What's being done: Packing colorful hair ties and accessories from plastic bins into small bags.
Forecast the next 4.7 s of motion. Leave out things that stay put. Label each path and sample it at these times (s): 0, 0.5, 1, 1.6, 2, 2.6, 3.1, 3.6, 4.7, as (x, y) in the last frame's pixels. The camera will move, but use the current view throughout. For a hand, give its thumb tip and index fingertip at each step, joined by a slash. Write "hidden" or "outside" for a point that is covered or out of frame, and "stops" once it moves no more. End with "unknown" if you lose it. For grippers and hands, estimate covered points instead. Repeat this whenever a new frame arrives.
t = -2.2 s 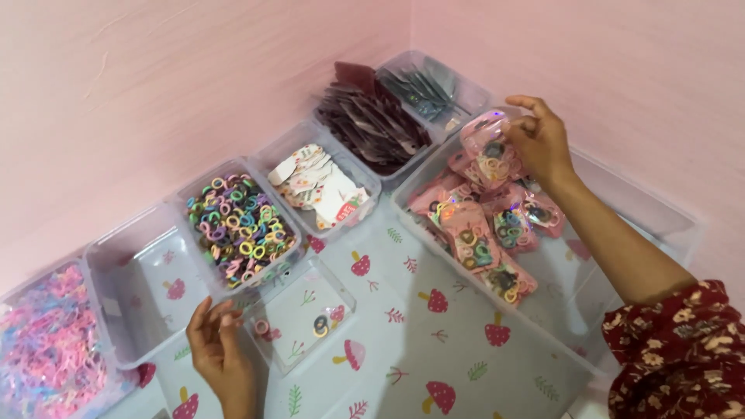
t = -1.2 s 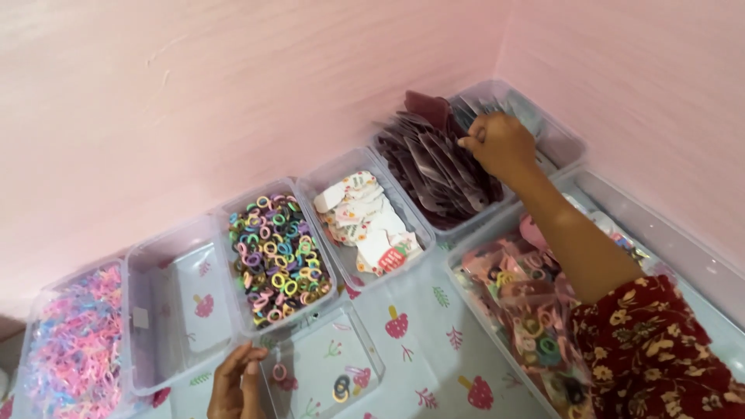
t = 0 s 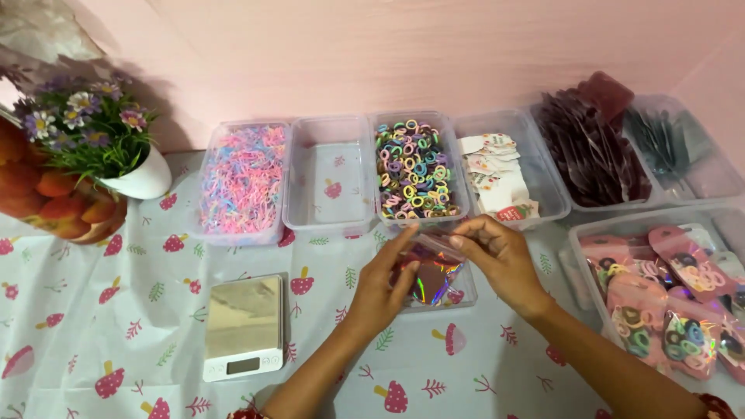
pink holographic zip pouch: (431, 270) (437, 285) (420, 280) (429, 278) (419, 269) (355, 252) stops
small peach hair tie: hidden hidden hidden hidden hidden hidden hidden (410, 183) (417, 266)
left hand: (416, 262)/(415, 223) (419, 261)/(426, 263) (404, 250)/(434, 236) (425, 272)/(449, 246) (425, 278)/(436, 244) (335, 235)/(376, 223) (334, 239)/(377, 228) (336, 238)/(379, 228) (330, 228)/(383, 228)
right hand: (453, 240)/(453, 234) (447, 253)/(438, 251) (429, 272)/(430, 267) (419, 292)/(425, 278) (422, 279)/(429, 269) (405, 198)/(394, 175) (407, 204)/(393, 191) (414, 194)/(410, 191) (431, 262)/(423, 262)

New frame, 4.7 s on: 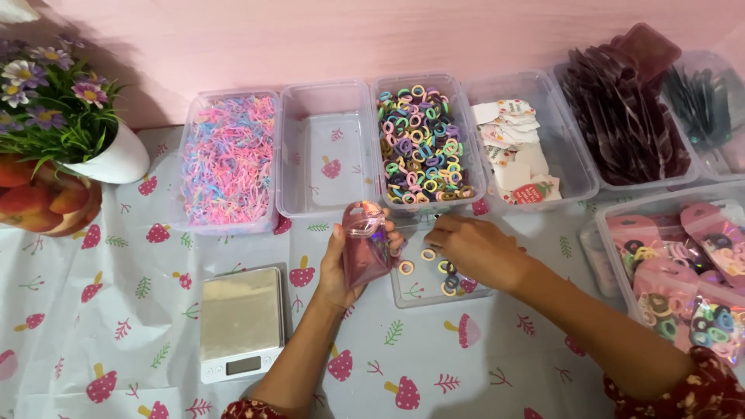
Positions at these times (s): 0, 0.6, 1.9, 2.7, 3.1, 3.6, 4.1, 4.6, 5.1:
pink holographic zip pouch: (364, 244) (410, 266) (396, 255) (393, 248) (400, 253) (378, 241) (404, 263) (366, 237) (382, 245)
small peach hair tie: (428, 254) hidden hidden (379, 274) (387, 278) (373, 268) (392, 282) (365, 260) (376, 270)
small yellow hair tie: (445, 267) (445, 267) (445, 267) hidden hidden (426, 256) (407, 256) (365, 248) (378, 257)
left hand: (333, 219)/(391, 216) (407, 249)/(433, 226) (381, 238)/(415, 219) (375, 233)/(410, 216) (376, 232)/(418, 224) (346, 221)/(397, 215) (394, 241)/(427, 222) (325, 217)/(377, 205) (352, 225)/(400, 218)
right hand: (443, 249)/(435, 249) (424, 237)/(415, 232) (435, 231)/(417, 237) (439, 232)/(424, 226) (432, 225)/(420, 222) (432, 255)/(431, 256) (417, 240)/(414, 235) (412, 277)/(403, 273) (455, 240)/(450, 237)

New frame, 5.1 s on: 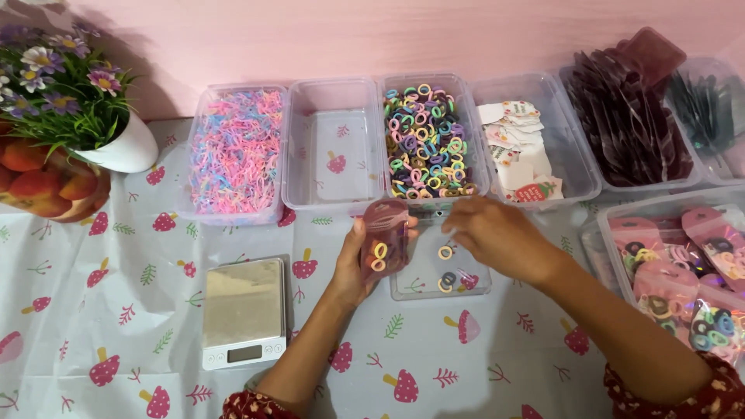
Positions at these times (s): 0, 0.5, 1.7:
pink holographic zip pouch: (385, 239) (401, 243) (369, 233)
small yellow hair tie: (381, 250) (395, 257) (369, 243)
small cream hair tie: (445, 251) (440, 225) (377, 228)
left hand: (356, 218)/(403, 213) (388, 227)/(420, 216) (330, 212)/(385, 200)
right hand: (458, 237)/(453, 234) (453, 225)/(437, 221) (438, 240)/(430, 238)

